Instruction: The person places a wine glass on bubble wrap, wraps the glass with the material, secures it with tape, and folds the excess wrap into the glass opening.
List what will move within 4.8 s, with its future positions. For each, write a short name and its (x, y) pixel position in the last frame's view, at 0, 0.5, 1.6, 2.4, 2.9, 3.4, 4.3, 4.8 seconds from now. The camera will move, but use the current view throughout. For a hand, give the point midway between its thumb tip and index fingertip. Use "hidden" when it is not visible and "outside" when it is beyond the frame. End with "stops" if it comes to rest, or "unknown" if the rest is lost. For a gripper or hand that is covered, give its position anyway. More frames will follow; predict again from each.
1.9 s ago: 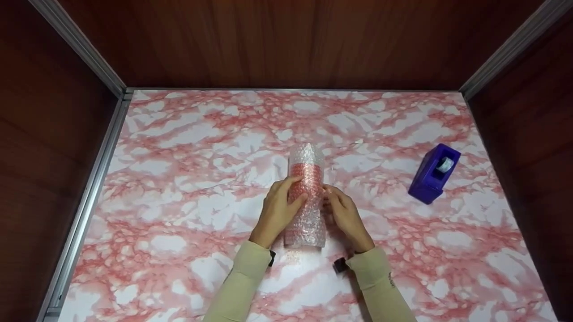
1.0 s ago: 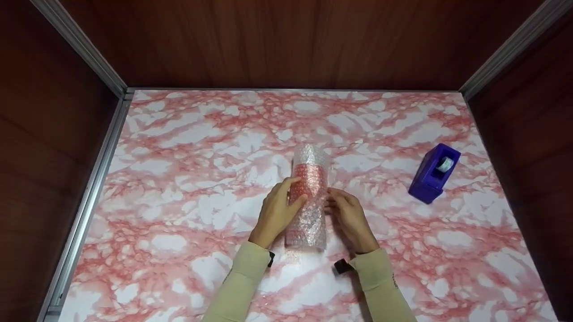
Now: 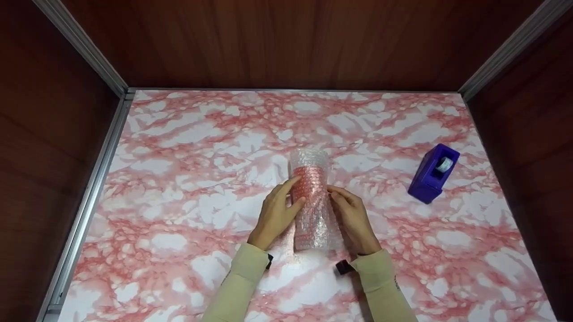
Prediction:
left hand: (307, 184) (306, 187) (309, 197) (307, 189) (327, 193) stops
right hand: (333, 186) (334, 186) (325, 193) (323, 194) (323, 194) (324, 194) (355, 188) (424, 178)

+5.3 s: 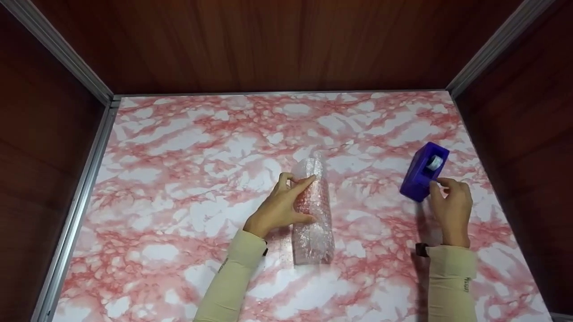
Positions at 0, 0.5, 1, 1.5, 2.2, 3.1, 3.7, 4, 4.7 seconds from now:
piece of clear tape: hidden hidden hidden (429, 188) (420, 193) (403, 195) (381, 195) (363, 194) (320, 194)
right hand: (440, 178) (434, 178) (439, 177) (436, 187) (427, 191) (409, 191) (389, 190) (371, 191) (328, 192)

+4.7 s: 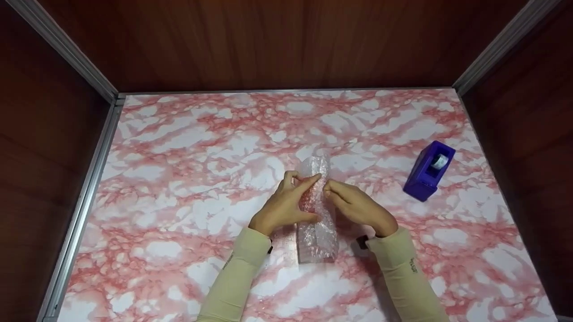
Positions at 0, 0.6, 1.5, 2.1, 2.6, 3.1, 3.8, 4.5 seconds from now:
red wine glass in bubble wrap: (316, 207) (316, 207) (317, 206) (317, 206) (315, 206) (314, 206) (315, 206) (320, 195)
left hand: (325, 192) (326, 192) (325, 193) (325, 192) (322, 193) (311, 190) (307, 183) (315, 175)
right hand: (330, 191) (323, 194) (325, 196) (325, 195) (325, 184) (321, 188) (320, 187) (330, 177)

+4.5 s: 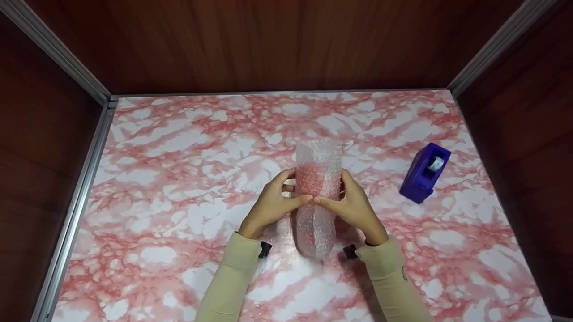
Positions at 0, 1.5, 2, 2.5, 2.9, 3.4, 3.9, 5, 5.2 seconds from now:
red wine glass in bubble wrap: (317, 199) (328, 192) stops
left hand: (312, 179) (317, 190) (319, 194) (320, 197) (321, 197) (327, 198) (323, 206) (321, 193) (324, 192)
right hand: (326, 181) (347, 194) (340, 196) (337, 199) (336, 200) (336, 203) (334, 203) (334, 194) (334, 194)

